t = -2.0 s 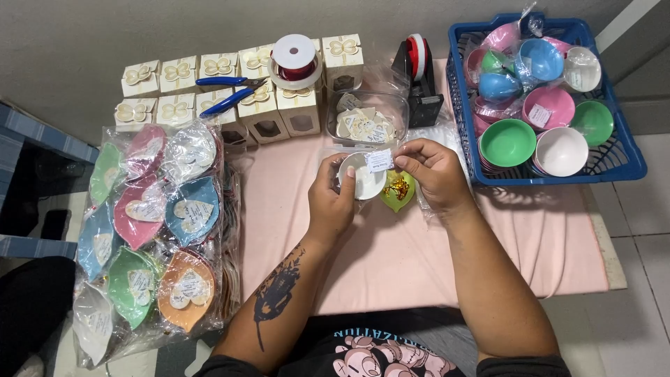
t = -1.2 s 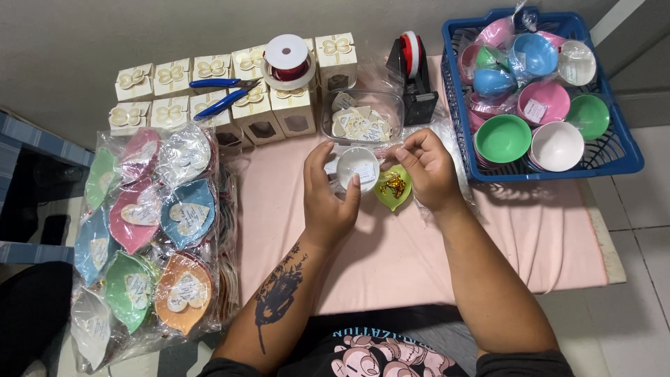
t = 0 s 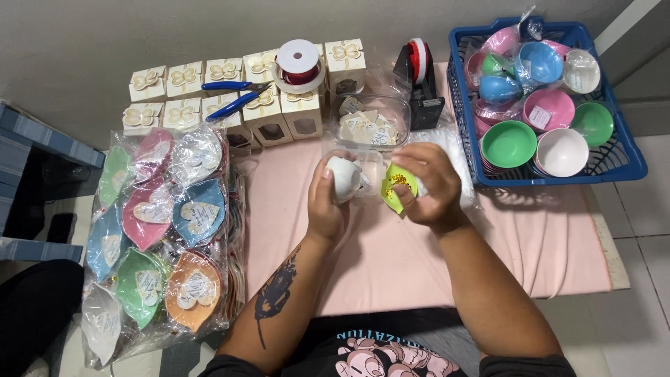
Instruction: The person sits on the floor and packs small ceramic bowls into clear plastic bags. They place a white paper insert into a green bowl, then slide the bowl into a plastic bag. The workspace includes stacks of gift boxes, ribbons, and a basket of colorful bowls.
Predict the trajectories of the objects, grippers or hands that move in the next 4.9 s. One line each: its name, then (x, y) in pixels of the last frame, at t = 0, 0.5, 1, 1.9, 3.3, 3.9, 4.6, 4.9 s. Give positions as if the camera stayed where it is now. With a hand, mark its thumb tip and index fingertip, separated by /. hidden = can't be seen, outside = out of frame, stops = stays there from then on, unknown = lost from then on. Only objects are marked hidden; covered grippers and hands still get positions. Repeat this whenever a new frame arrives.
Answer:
small white bowl: (342, 178) (330, 174) (342, 177) (359, 184) (358, 187) (358, 186) (362, 189) (362, 190)
left hand: (328, 171)/(347, 152) (312, 168)/(331, 149) (327, 171)/(345, 151) (368, 183)/(367, 154) (367, 189)/(363, 146) (371, 187)/(368, 156) (376, 190)/(372, 163) (378, 193)/(374, 164)
right hand: (393, 186)/(393, 159) (351, 209)/(344, 183) (353, 204)/(352, 173) (374, 179)/(370, 172) (372, 182)/(376, 173) (376, 173)/(376, 167) (382, 176)/(381, 172) (380, 177)/(377, 176)

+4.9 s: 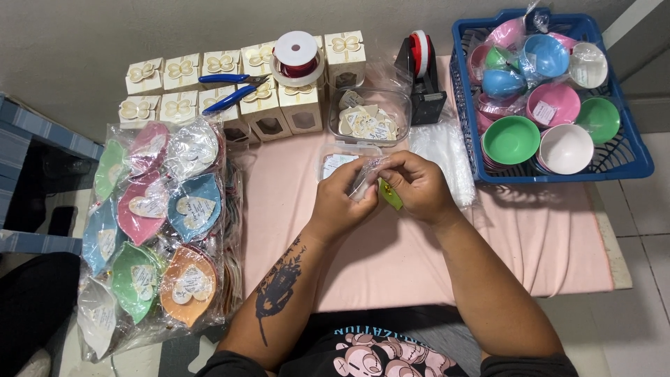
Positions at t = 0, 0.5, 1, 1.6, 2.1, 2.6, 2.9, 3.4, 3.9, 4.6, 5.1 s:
clear plastic bag: (365, 177) (370, 186) (371, 194) (370, 178) (365, 179) (362, 181) (364, 180) (365, 184) stops
left hand: (376, 188)/(372, 159) (374, 194)/(374, 139) (377, 198)/(383, 152) (366, 184)/(367, 163) (368, 182)/(369, 164) (365, 184)/(364, 162) (368, 185)/(363, 157) (373, 188)/(372, 166) (370, 186)/(368, 171) (374, 180)/(369, 170) (377, 184)/(375, 168)
right hand: (377, 172)/(375, 172) (374, 198)/(382, 134) (383, 190)/(382, 186) (377, 179)/(377, 158) (374, 179)/(380, 162) (378, 177)/(383, 163) (373, 183)/(376, 162) (378, 179)/(374, 174) (377, 176)/(376, 170) (380, 171)/(377, 173) (386, 169)/(385, 166)

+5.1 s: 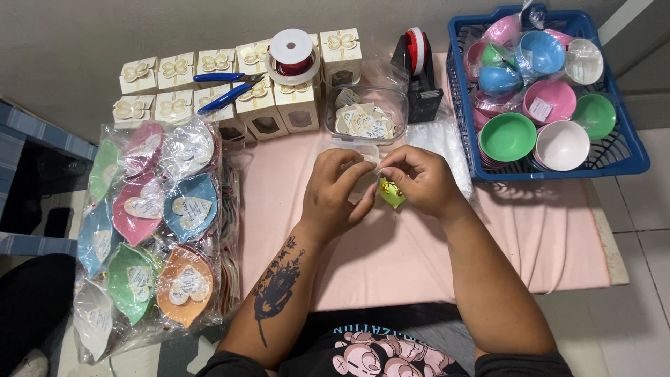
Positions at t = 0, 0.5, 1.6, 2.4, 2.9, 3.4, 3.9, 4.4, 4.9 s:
left hand: (374, 182)/(372, 167) (350, 169)/(364, 172) (362, 181)/(361, 179) (366, 183)/(363, 174) (369, 187)/(369, 171) (366, 185)/(370, 170) (368, 183)/(366, 174) (357, 184)/(369, 184) (376, 195)/(374, 172)
right hand: (384, 167)/(382, 164) (378, 178)/(376, 177) (375, 186)/(375, 184) (374, 176)/(372, 175) (374, 179)/(374, 177) (377, 176)/(378, 174) (378, 177)/(381, 173) (380, 171)/(376, 170) (376, 180)/(373, 180)

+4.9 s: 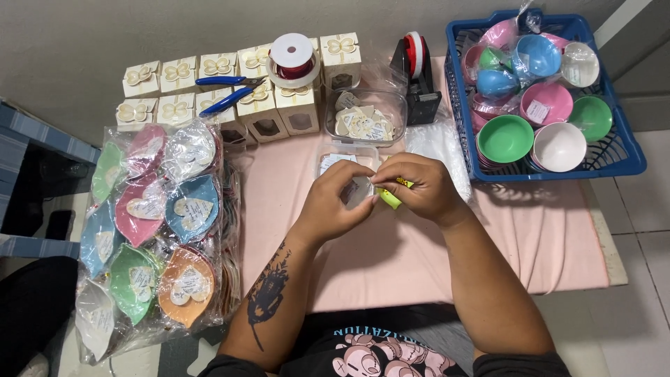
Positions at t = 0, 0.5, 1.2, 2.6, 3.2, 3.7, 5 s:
small white bowl: (357, 196) (361, 204) (367, 213) (360, 236) (370, 208) (374, 211) (373, 214)
white paper insert: (356, 196) hidden hidden (353, 244) hidden hidden (369, 222)
clear plastic bag: (359, 194) (363, 201) (368, 212) (362, 234) (371, 206) (375, 209) (374, 215)
left hand: (375, 196)/(373, 173) (377, 198)/(357, 183) (378, 194)/(379, 196) (381, 212)/(389, 225) (377, 189)/(378, 184) (377, 188)/(380, 190) (372, 183)/(381, 195)
right hand: (375, 181)/(372, 181) (370, 184)/(367, 182) (375, 179)/(372, 182) (389, 206)/(386, 202) (378, 176)/(378, 175) (379, 168)/(382, 177) (379, 178)/(380, 175)

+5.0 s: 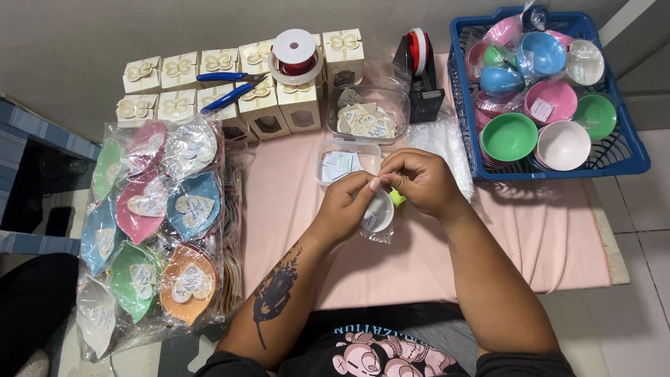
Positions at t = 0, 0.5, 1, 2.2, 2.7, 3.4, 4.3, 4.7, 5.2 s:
small white bowl: (375, 212) (369, 204) (372, 210) (366, 201) (366, 201) (368, 203) (363, 200) stops
clear plastic bag: (376, 213) (370, 203) (373, 209) (368, 197) (368, 197) (370, 199) (365, 196) stops
left hand: (375, 181)/(383, 193) (381, 184)/(381, 181) (379, 181)/(385, 185) (361, 172)/(370, 175) (362, 170)/(370, 174) (374, 178)/(377, 175) (371, 180)/(372, 176) stops
right hand: (381, 176)/(382, 173) (378, 173)/(381, 172) (383, 165)/(384, 167) (394, 181)/(394, 178) (390, 176)/(395, 175) (382, 176)/(382, 175) (379, 179)/(379, 177) stops

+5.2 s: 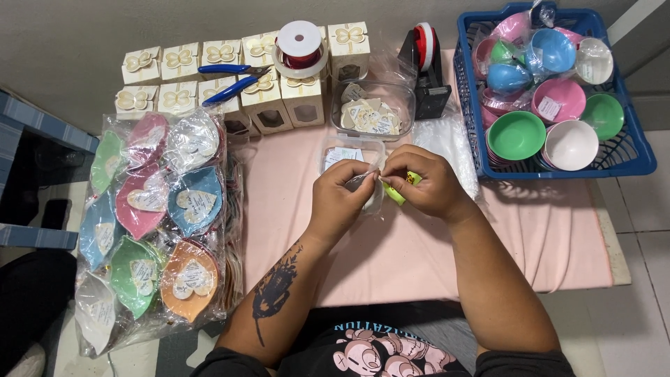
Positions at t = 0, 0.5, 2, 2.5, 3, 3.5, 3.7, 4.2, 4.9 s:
small white bowl: (365, 197) (368, 204) (372, 203) (368, 198) (374, 207) (372, 200) (373, 202) (369, 218) (372, 202)
white paper insert: hidden (364, 212) (366, 211) (367, 212) (368, 213) (366, 219) (366, 222) (363, 228) hidden
clear plastic bag: (368, 193) (370, 201) (373, 202) (370, 196) (376, 205) (375, 196) (375, 198) (370, 218) (374, 201)
gold twist tie: (379, 178) (384, 177) (383, 179) (381, 175) (387, 179) (388, 177) (387, 174) (392, 190) (386, 179)
left hand: (373, 176)/(375, 172) (380, 174)/(379, 174) (382, 179)/(381, 174) (378, 177)/(379, 173) (380, 179)/(384, 180) (384, 186)/(384, 170) (382, 182)/(383, 175) (397, 191)/(397, 195) (380, 185)/(381, 180)
right hand: (382, 176)/(380, 172) (383, 173)/(386, 173) (382, 179)/(393, 173) (386, 178)/(386, 167) (391, 181)/(388, 148) (391, 179)/(388, 169) (389, 177)/(388, 167) (392, 191)/(386, 180) (390, 179)/(387, 169)

